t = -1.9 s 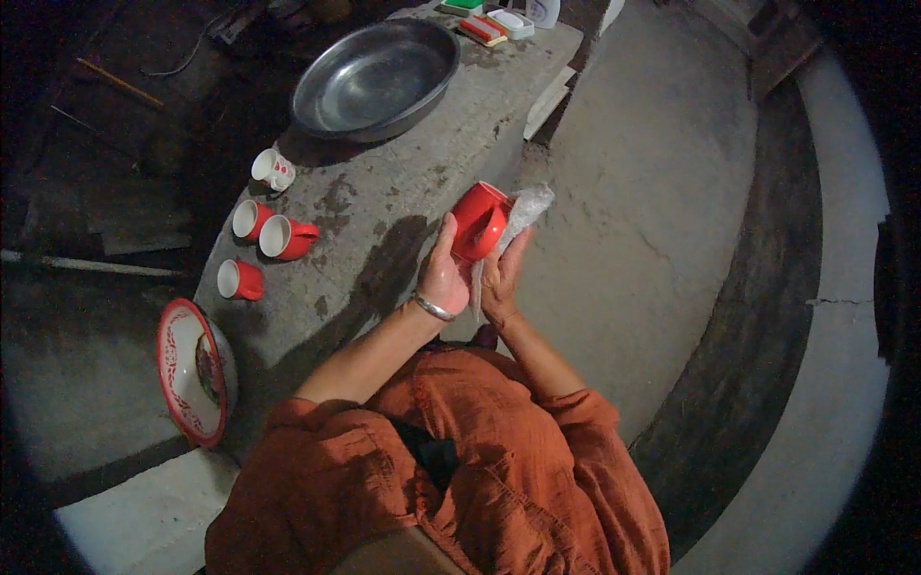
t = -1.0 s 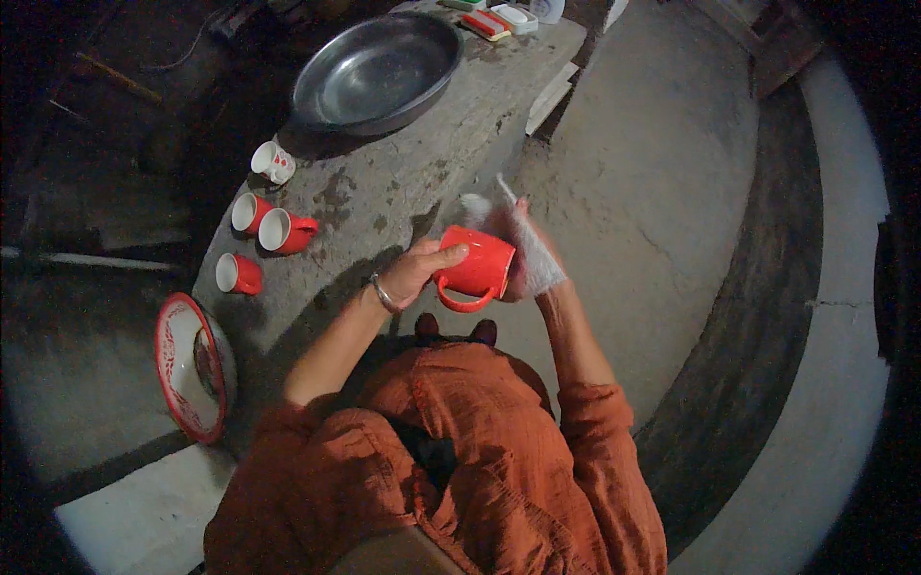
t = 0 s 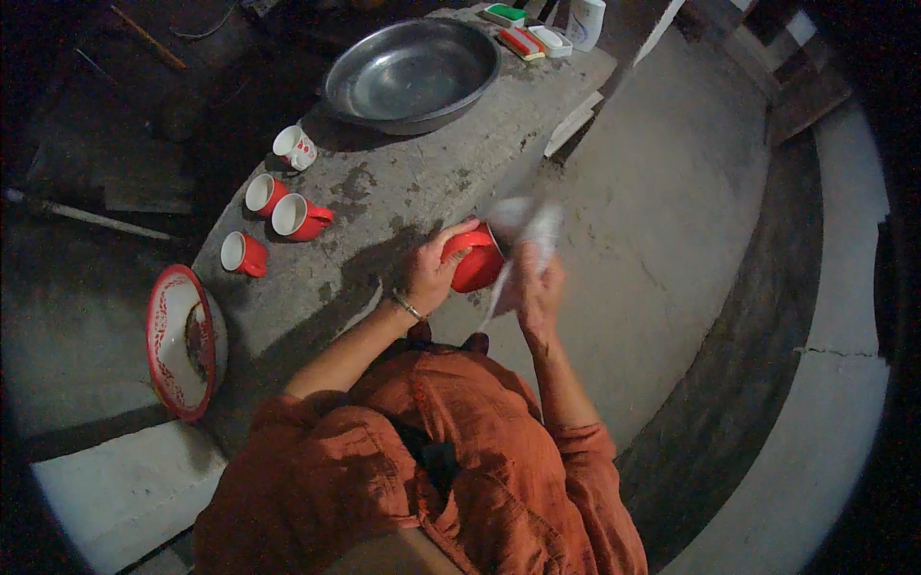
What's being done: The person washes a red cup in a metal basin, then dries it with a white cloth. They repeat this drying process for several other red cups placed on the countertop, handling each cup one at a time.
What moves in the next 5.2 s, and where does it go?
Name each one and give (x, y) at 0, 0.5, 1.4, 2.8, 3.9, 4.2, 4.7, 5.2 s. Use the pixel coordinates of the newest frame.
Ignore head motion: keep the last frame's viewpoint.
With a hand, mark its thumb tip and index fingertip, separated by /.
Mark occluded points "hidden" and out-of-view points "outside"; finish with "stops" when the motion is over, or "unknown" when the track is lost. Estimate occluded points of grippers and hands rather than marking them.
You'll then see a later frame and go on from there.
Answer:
large red mug: (473, 257) (481, 251) (476, 254) (465, 252) (458, 252) (465, 270) (460, 276) (449, 277)
white cloth: (528, 237) (487, 297) (477, 302) (476, 298) (470, 298) (482, 306) (479, 310) (464, 311)
left hand: (465, 246)/(469, 223) (472, 241)/(471, 196) (476, 243)/(476, 216) (447, 234)/(461, 222) (436, 245)/(457, 216) (456, 242)/(462, 232) (449, 241)/(456, 230) (438, 242)/(447, 247)
right hand: (526, 248)/(515, 245) (494, 274)/(487, 256) (457, 304)/(463, 273) (463, 280)/(459, 270) (478, 272)/(469, 266) (445, 308)/(444, 288) (441, 313)/(442, 292) (432, 317)/(425, 287)

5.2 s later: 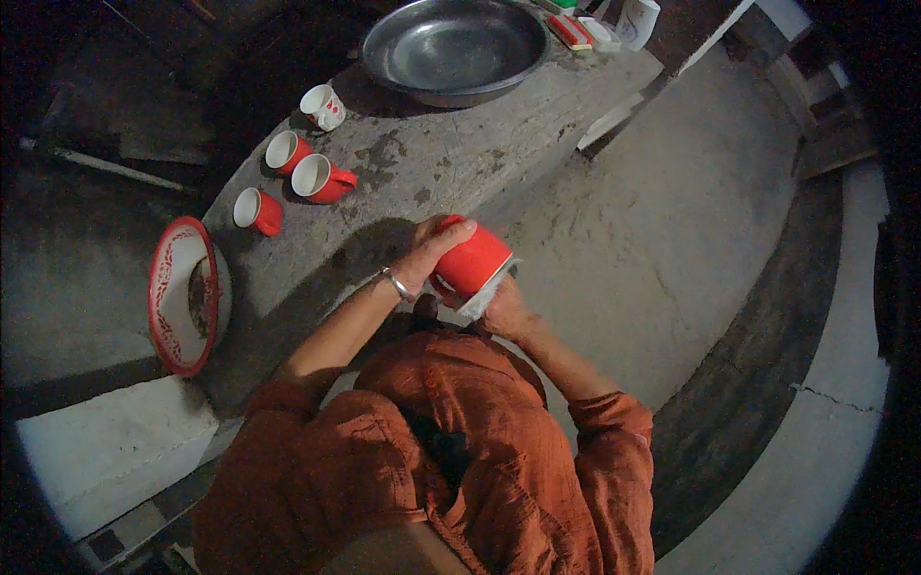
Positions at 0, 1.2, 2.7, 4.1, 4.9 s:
large red mug: (472, 260) (465, 262) (335, 303) (336, 287) (338, 306)
white cloth: (482, 298) (481, 294) (338, 346) (372, 327) (389, 310)
left hand: (466, 224)/(473, 230) (470, 227)/(474, 218) (322, 288)/(342, 274) (301, 257)/(342, 258) (332, 297)/(334, 268)
right hand: (448, 300)/(445, 268) (502, 256)/(484, 247) (351, 312)/(349, 306) (377, 385)/(373, 319) (361, 297)/(378, 271)

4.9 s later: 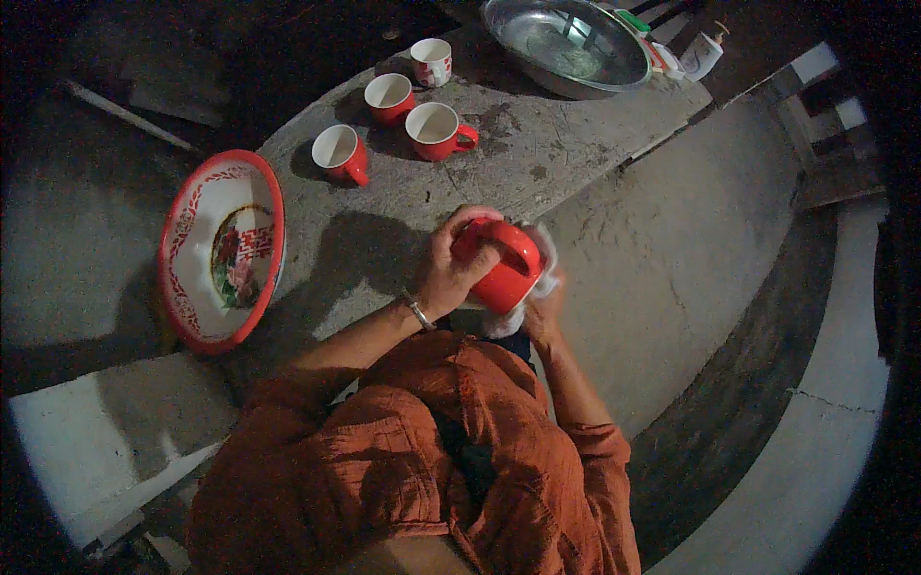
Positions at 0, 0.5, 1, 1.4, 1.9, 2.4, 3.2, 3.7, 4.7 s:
large red mug: (499, 264) (503, 266) (504, 268) (520, 278) (529, 280) (505, 287) (542, 288) (527, 286) (536, 293)
white cloth: (535, 277) (530, 279) (528, 285) (515, 330) (552, 297) (526, 285) (514, 341) (554, 291) (531, 332)
left hand: (500, 252)/(495, 222) (509, 247)/(507, 224) (505, 236)/(509, 225) (524, 285)/(517, 236) (532, 293)/(527, 233) (518, 278)/(512, 247) (506, 327)/(538, 237) (534, 275)/(531, 252) (529, 331)/(544, 253)
right hand: (505, 261)/(524, 236) (517, 279)/(539, 242) (530, 269)/(543, 249) (531, 272)/(524, 259) (531, 283)/(546, 258) (527, 291)/(541, 264) (530, 283)/(539, 259) (540, 283)/(554, 262) (552, 274)/(550, 254)

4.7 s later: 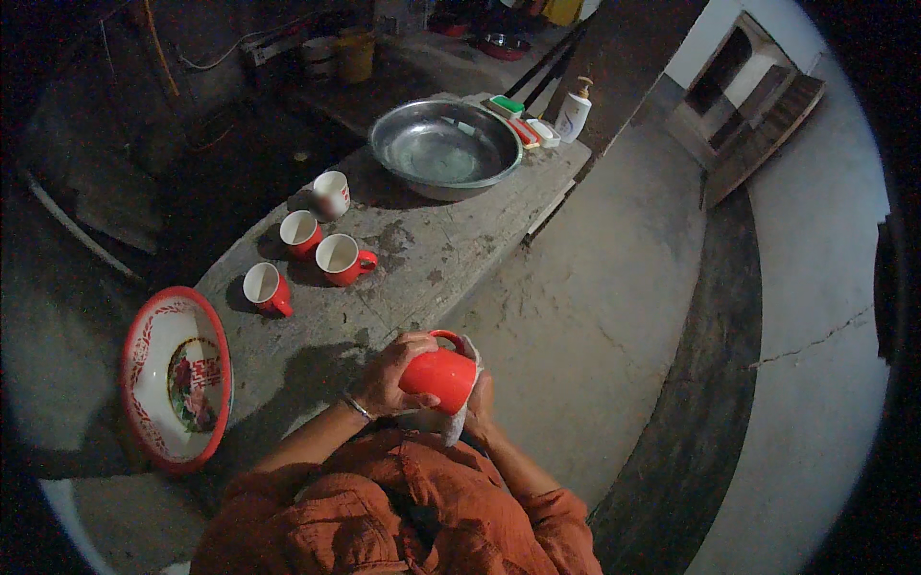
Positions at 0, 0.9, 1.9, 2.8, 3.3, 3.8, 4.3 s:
large red mug: (439, 378) (427, 375) (426, 358) (399, 341) (441, 376) (431, 363) (392, 340)
white cloth: (453, 413) (485, 366) (471, 386) (531, 367) (486, 374) (467, 382) (432, 373)
left hand: (442, 410)/(438, 345) (406, 336)/(434, 341) (404, 329)/(417, 327) (362, 301)/(402, 306) (442, 354)/(440, 349) (423, 346)/(411, 332) (386, 385)/(376, 375)
right hand: (457, 360)/(454, 343) (496, 347)/(506, 325) (469, 354)/(480, 340) (561, 390)/(532, 363) (459, 360)/(462, 358) (436, 369)/(447, 348) (413, 363)/(412, 348)

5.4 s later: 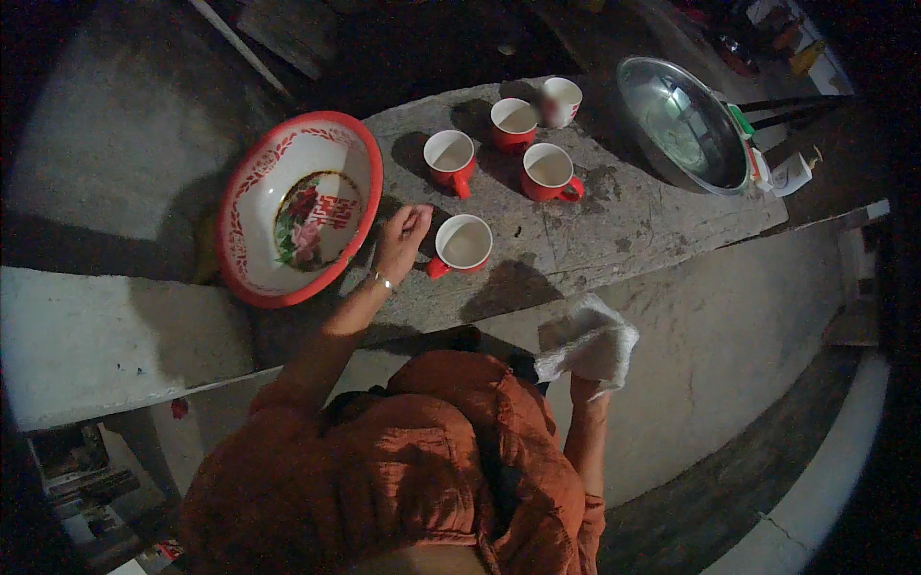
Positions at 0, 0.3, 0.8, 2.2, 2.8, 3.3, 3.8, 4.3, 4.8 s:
red mug: (450, 160) (449, 157) (485, 133) (687, 356) (690, 356) (694, 355) (675, 374) (638, 375) (654, 401)
white cloth: (587, 342) (599, 352) (637, 362) (636, 383) (685, 366) (673, 376) (678, 376) (656, 373) (674, 400)
left hand: (427, 214)/(428, 216) (467, 185)/(471, 188) (481, 168)/(485, 177) (664, 347)/(652, 359) (669, 359)/(669, 364) (661, 369)/(667, 371) (658, 351)/(645, 362) (620, 375)/(628, 363) (619, 401)/(632, 394)
right hand: (584, 336)/(593, 317) (591, 342)/(602, 327) (610, 344)/(618, 340) (615, 378)/(639, 365) (672, 380)/(711, 364) (671, 380)/(707, 368) (679, 363)/(660, 340) (651, 362)/(644, 351) (661, 382)/(674, 352)

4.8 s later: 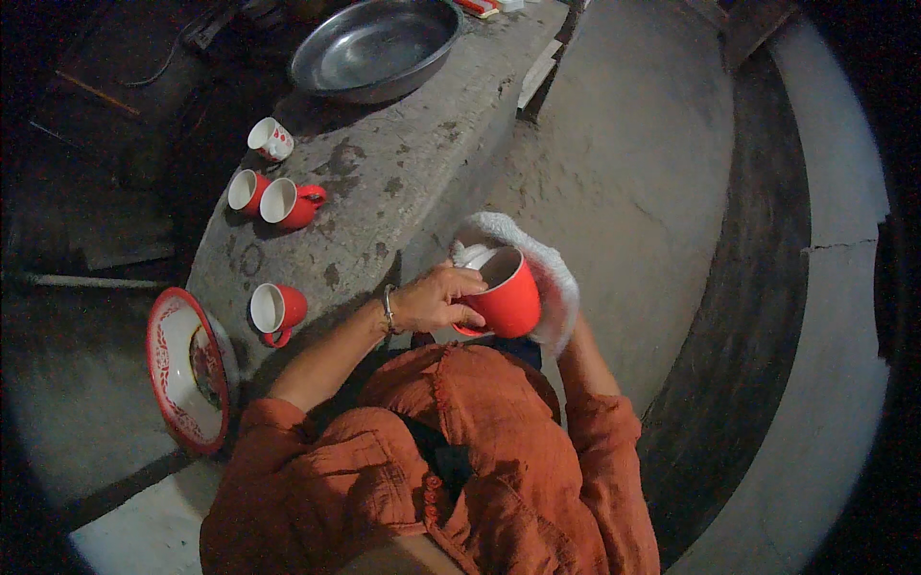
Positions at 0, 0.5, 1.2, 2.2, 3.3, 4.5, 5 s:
red mug: (502, 293) (489, 290) (473, 287) (483, 234) (468, 231) (473, 259) (461, 254)
white cloth: (540, 269) (463, 264) (501, 287) (522, 268) (547, 268) (534, 255) (501, 254)
left hand: (478, 319)/(488, 301) (474, 292)/(474, 264) (482, 307)/(476, 296) (446, 243)/(473, 232) (442, 247)/(457, 222) (483, 284)/(469, 219) (481, 292)/(469, 209)
right hand: (502, 267)/(497, 229) (472, 278)/(481, 246) (502, 252)/(491, 268) (499, 268)/(517, 248) (511, 261)/(523, 240) (521, 249)/(523, 234) (493, 271)/(504, 239)

